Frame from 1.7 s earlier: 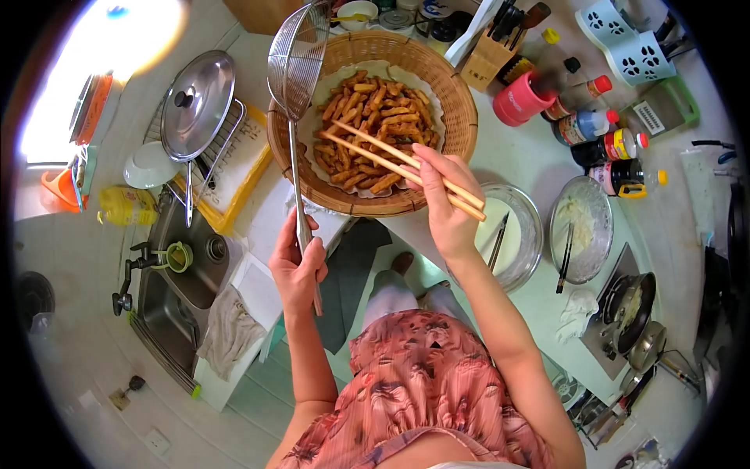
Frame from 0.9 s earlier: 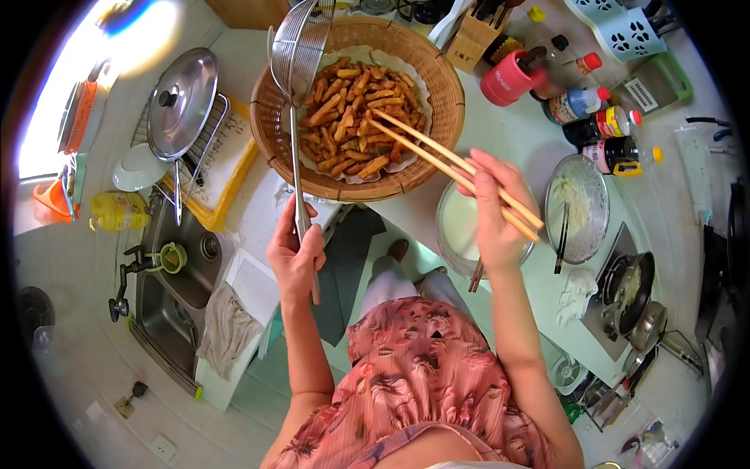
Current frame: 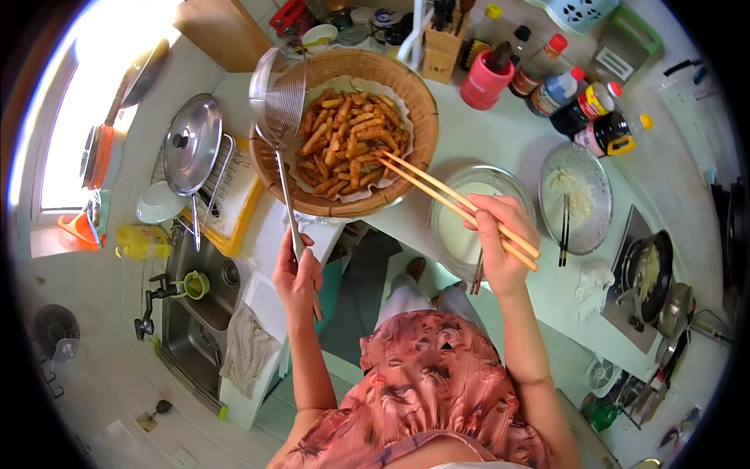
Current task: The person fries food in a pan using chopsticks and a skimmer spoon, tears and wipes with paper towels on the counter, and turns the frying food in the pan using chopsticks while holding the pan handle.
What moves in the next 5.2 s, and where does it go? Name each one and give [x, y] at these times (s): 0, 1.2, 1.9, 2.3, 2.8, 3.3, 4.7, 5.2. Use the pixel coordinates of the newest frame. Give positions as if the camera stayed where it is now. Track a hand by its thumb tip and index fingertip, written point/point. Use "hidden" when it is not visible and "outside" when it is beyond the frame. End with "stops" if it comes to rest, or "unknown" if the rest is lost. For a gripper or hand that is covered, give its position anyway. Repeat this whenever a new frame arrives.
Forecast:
wire mesh skimmer: [278, 135] [676, 271] [672, 247] [671, 254] [671, 252] [669, 256] [659, 295] [663, 283]
pair of long wooden chopsticks: [457, 208] [640, 383] [661, 315] [658, 328] [659, 328] [657, 333] [664, 363] [656, 341]
batch of yellow battered food strips: [648, 271] [648, 271] [650, 274] [654, 277] [659, 282] [661, 283] [670, 291] [663, 290]
left hand: [307, 252]/[294, 226] [631, 311]/[633, 299] [638, 278]/[640, 267] [636, 284]/[639, 272] [634, 281]/[638, 269] [634, 282]/[639, 271] [648, 286]/[643, 283] [642, 295]/[640, 286]
right hand: [478, 210]/[473, 197] [636, 398]/[638, 394] [660, 316]/[664, 314] [658, 330]/[661, 327] [656, 330]/[660, 329] [659, 333]/[662, 331] [662, 375]/[664, 371] [655, 341]/[660, 339]

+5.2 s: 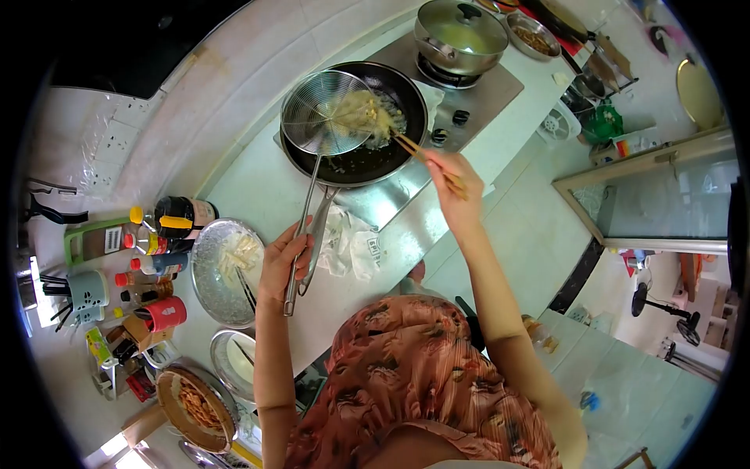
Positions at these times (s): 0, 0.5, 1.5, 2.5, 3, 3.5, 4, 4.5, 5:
wire mesh skimmer: [322, 145] [323, 146] [376, 146] [368, 160] [369, 158] [368, 153] [365, 152] [295, 128] [298, 122]
pair of long wooden chopsticks: [430, 163] [418, 168] [478, 173] [446, 182] [448, 182] [454, 181] [461, 168] [423, 117] [413, 148]
batch of yellow battered food strips: [361, 115] [357, 117] [344, 124] [344, 124] [344, 124] [344, 124] [344, 124] [352, 124] [346, 134]
small fried batter bits: hidden hidden [419, 120] [392, 139] [391, 136] [391, 132] [390, 130] [334, 98] [336, 89]
left hand: [302, 237]/[308, 218] [312, 232]/[317, 216] [374, 228]/[372, 212] [371, 240]/[373, 225] [378, 239]/[377, 224] [372, 229]/[373, 214] [363, 231]/[367, 216] [283, 224]/[288, 204] [284, 215]/[292, 196]
right hand: [431, 163]/[430, 150] [422, 171]/[421, 160] [489, 187]/[488, 177] [448, 197]/[442, 184] [453, 193]/[448, 182] [462, 184]/[456, 171] [476, 178]/[475, 165] [422, 118]/[424, 107] [416, 155]/[414, 152]

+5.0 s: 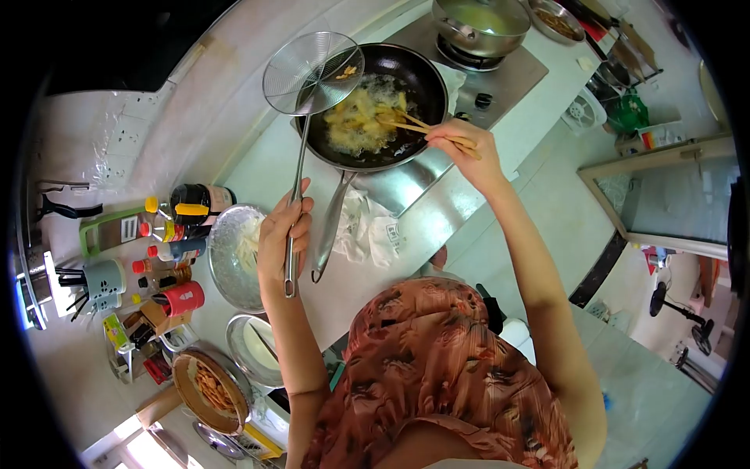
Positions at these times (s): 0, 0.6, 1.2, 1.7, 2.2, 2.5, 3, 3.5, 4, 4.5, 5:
wire mesh skimmer: [308, 107] [302, 105] [302, 115] [297, 113] [309, 115] [305, 116] [304, 121] [303, 125] [304, 128] stops
pair of long wooden chopsticks: [431, 132] [382, 98] [430, 124] [468, 129] [440, 146] [432, 157] [456, 147] [456, 149] [464, 159] [418, 137] [455, 133]
small fried batter bits: [347, 72] [336, 69] [331, 79] [326, 77] [339, 82] [336, 81] [334, 86] [333, 91] stops
left hand: [295, 202]/[304, 182] [292, 198]/[304, 179] [298, 202]/[310, 183] [294, 201]/[306, 182] [305, 205]/[315, 187] [303, 206]/[312, 187] [302, 208]/[311, 190] [300, 214]/[308, 194] [305, 218]/[311, 198] [300, 222]/[305, 202] [296, 220]/[301, 200]
right hand: [434, 140]/[432, 136] [388, 86]/[380, 82] [465, 107]/[458, 104] [490, 121]/[484, 114] [440, 134]/[432, 128] [444, 143]/[435, 136] [459, 144]/[456, 134] [469, 148]/[466, 137] [476, 147]/[472, 138] [416, 127]/[411, 121] [457, 119]/[454, 113]

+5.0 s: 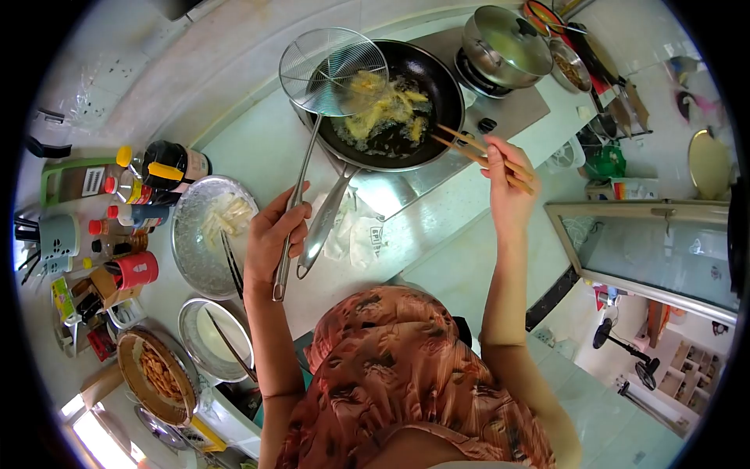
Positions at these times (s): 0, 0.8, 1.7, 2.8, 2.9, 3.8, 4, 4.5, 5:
wire mesh skimmer: [322, 108] [336, 116] [378, 142] [381, 137] [379, 139] [344, 90] [349, 89] [339, 87] [329, 85]
pair of long wooden chopsticks: [484, 157] [501, 173] [520, 181] [482, 133] [501, 136] [449, 146] [448, 152] [427, 138] [420, 99]
small fried batter bits: [366, 81] hidden [412, 142] [408, 131] [408, 132] [399, 64] [404, 62] [390, 59] [374, 54]
left hand: [299, 208]/[303, 186] [305, 214]/[310, 190] [324, 214]/[335, 202] [339, 218]/[347, 206] [339, 220]/[347, 204] [295, 208]/[303, 179] [301, 207]/[309, 179] [306, 201]/[312, 176] [309, 199]/[313, 171]
right hand: [491, 146]/[488, 139] [519, 167]/[514, 158] [541, 181]/[538, 169] [484, 109]/[482, 110] [517, 115]/[511, 112] [430, 139]/[433, 134] [446, 159]/[446, 154] [424, 141]/[425, 136] [427, 89]/[422, 90]

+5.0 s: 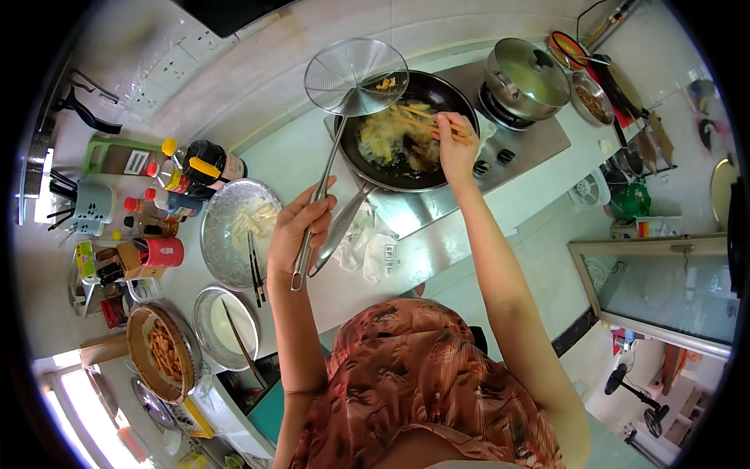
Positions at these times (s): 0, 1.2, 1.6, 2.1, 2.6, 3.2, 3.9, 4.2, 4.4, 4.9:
wire mesh skimmer: [348, 108] [352, 135] [352, 133] [372, 124] [371, 128] [370, 138] [368, 141] [365, 141] [364, 140] [358, 144]
pair of long wooden chopsticks: [434, 125] [455, 206] [428, 215] [471, 188] [483, 216] [470, 232] [464, 230] stops
batch of yellow battered food strips: [397, 134] [408, 144] [409, 142] [409, 140] [411, 141] [416, 135] stops
small fried batter bits: [387, 83] [389, 102] [389, 102] [408, 95] [409, 99] [407, 113] [392, 121] [392, 121] [390, 120] [384, 122]
left hand: [322, 201]/[330, 180] [331, 229]/[343, 208] [327, 228]/[339, 207] [349, 218]/[356, 196] [348, 218]/[356, 198] [353, 230]/[356, 208] [362, 239]/[356, 214] [358, 240]/[350, 213] [355, 242]/[349, 215] [352, 243]/[345, 217]
right hand: [440, 116]/[436, 118] [476, 206]/[473, 198] [430, 220]/[433, 212] [475, 199]/[478, 190] [487, 230]/[491, 219] [470, 247]/[474, 237] [464, 244]/[467, 237] [464, 244]/[467, 236] [465, 246]/[467, 239] [458, 247]/[462, 239]

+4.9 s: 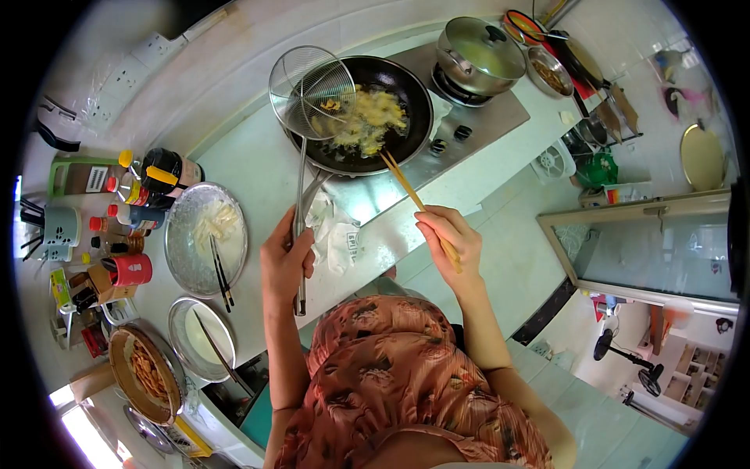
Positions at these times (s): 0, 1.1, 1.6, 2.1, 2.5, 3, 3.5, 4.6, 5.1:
wire mesh skimmer: [306, 130] [346, 168] [352, 190] [330, 156] [315, 147] [305, 118] [301, 116] [193, 194] [151, 406]
pair of long wooden chopsticks: [421, 208] [399, 239] [385, 249] [394, 243] [426, 189] [424, 139] [408, 139] [363, 186] [294, 176]
small fried batter bits: [330, 106] [383, 144] [388, 172] [371, 137] [356, 112] [343, 80] [338, 82] [197, 145] hidden
left hand: [308, 232]/[300, 207] [315, 238]/[315, 218] [322, 232]/[331, 213] [310, 247]/[311, 218] [299, 249]/[304, 223] [291, 224]/[297, 202] [285, 217]/[295, 194] [233, 292]/[229, 263] [190, 410]/[184, 404]
right hand: [419, 224]/[421, 215] [387, 260]/[393, 253] [373, 255]/[379, 254] [386, 252]/[390, 246] [428, 197]/[430, 189] [422, 142]/[423, 136] [409, 136]/[411, 132] [368, 190]/[363, 183] [282, 180]/[284, 173]

